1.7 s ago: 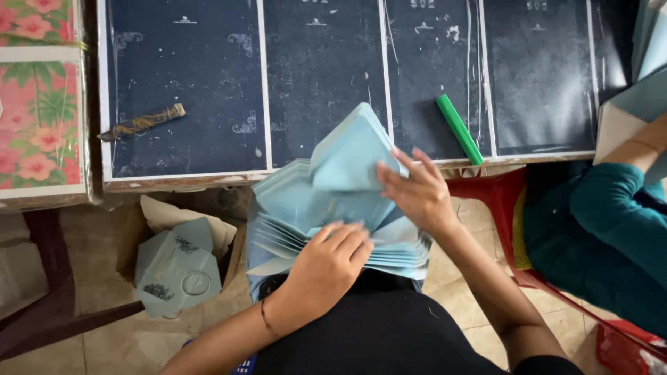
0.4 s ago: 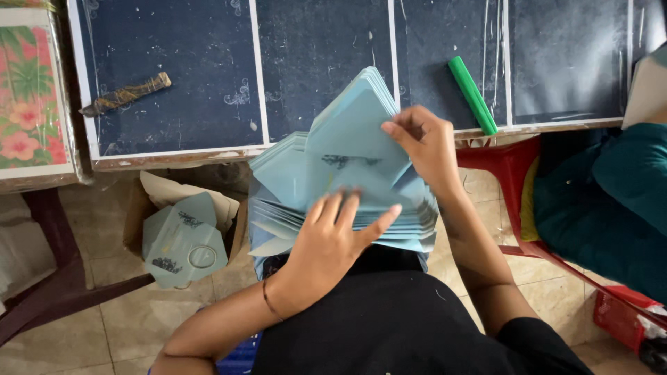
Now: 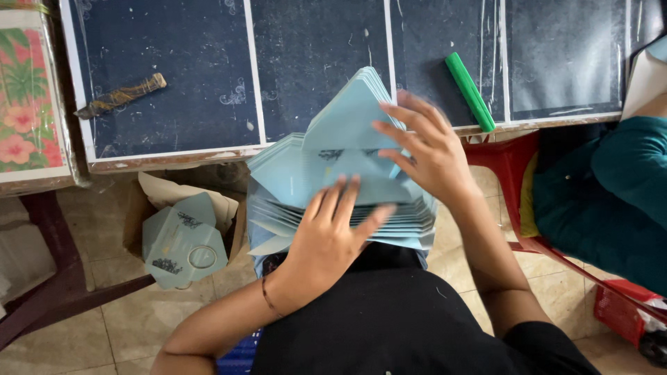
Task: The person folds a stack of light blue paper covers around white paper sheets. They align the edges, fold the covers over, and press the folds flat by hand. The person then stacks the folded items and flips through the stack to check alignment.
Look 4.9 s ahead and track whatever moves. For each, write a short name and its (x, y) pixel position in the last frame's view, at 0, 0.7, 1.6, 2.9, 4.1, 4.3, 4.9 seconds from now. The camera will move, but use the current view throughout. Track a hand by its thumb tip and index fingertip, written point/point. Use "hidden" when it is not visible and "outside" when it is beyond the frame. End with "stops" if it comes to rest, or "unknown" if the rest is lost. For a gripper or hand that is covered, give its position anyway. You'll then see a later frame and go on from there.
left hand: (375, 224)/(388, 203) (378, 232)/(394, 207) (371, 228)/(374, 209) (367, 217)/(368, 207) (372, 222)/(400, 202) (363, 220)/(365, 219) (371, 217)/(368, 205)
right hand: (375, 154)/(371, 132) (386, 151)/(393, 109) (376, 168)/(368, 151) (399, 156)/(403, 129) (396, 186)/(384, 149) (382, 201)/(370, 152) (385, 230)/(378, 186)

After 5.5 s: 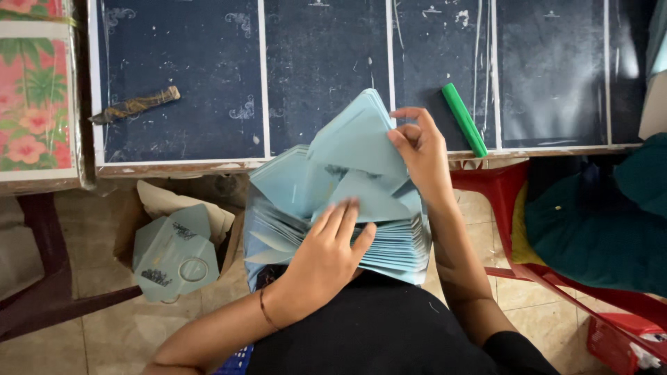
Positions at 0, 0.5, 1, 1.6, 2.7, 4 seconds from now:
left hand: (357, 239)/(369, 226) (361, 241)/(394, 210) (367, 254)/(374, 220) (358, 245)/(369, 221) (370, 257)/(401, 222) (353, 242)/(384, 209)
right hand: (390, 129)/(392, 118) (374, 192)/(366, 161) (392, 174)/(393, 145) (371, 183)/(368, 160) (387, 209)/(374, 175) (396, 142)/(383, 123)

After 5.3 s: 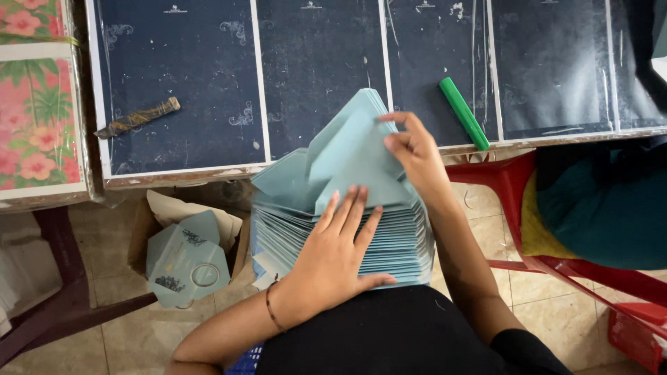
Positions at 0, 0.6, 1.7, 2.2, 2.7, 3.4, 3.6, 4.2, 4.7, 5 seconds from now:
left hand: (397, 280)/(382, 205) (398, 272)/(376, 220) (391, 276)/(370, 224) (392, 275)/(371, 221) (389, 270)/(364, 221) (394, 268)/(367, 217) (393, 272)/(371, 216) (390, 266)/(362, 222) (386, 271)/(365, 220) (389, 268)/(369, 219)
right hand: (386, 136)/(378, 124) (377, 197)/(369, 158) (378, 164)/(387, 114) (365, 166)/(384, 120) (368, 148)/(384, 116) (365, 238)/(364, 182) (378, 223)/(368, 171) (386, 181)/(395, 168) (372, 152)/(372, 126) (380, 153)/(379, 134)

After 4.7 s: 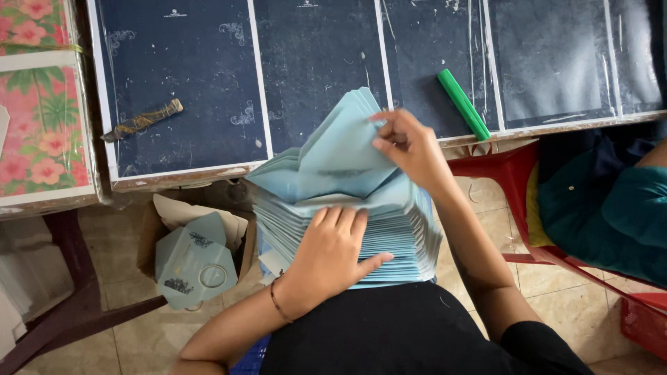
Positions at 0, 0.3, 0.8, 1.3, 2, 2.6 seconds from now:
stack of light blue paper covers: (345, 197) (344, 198) (345, 203) (345, 198) (350, 209) (330, 192)
left hand: (391, 261)/(369, 212) (394, 258)/(372, 210) (392, 254)/(361, 203) (389, 256)/(383, 192) (383, 297)/(379, 191) (340, 211)/(358, 156)
right hand: (372, 144)/(372, 118) (380, 145)/(379, 126) (370, 150)/(377, 150) (366, 136)/(372, 132) (355, 148)/(354, 138) (363, 209)/(362, 163)

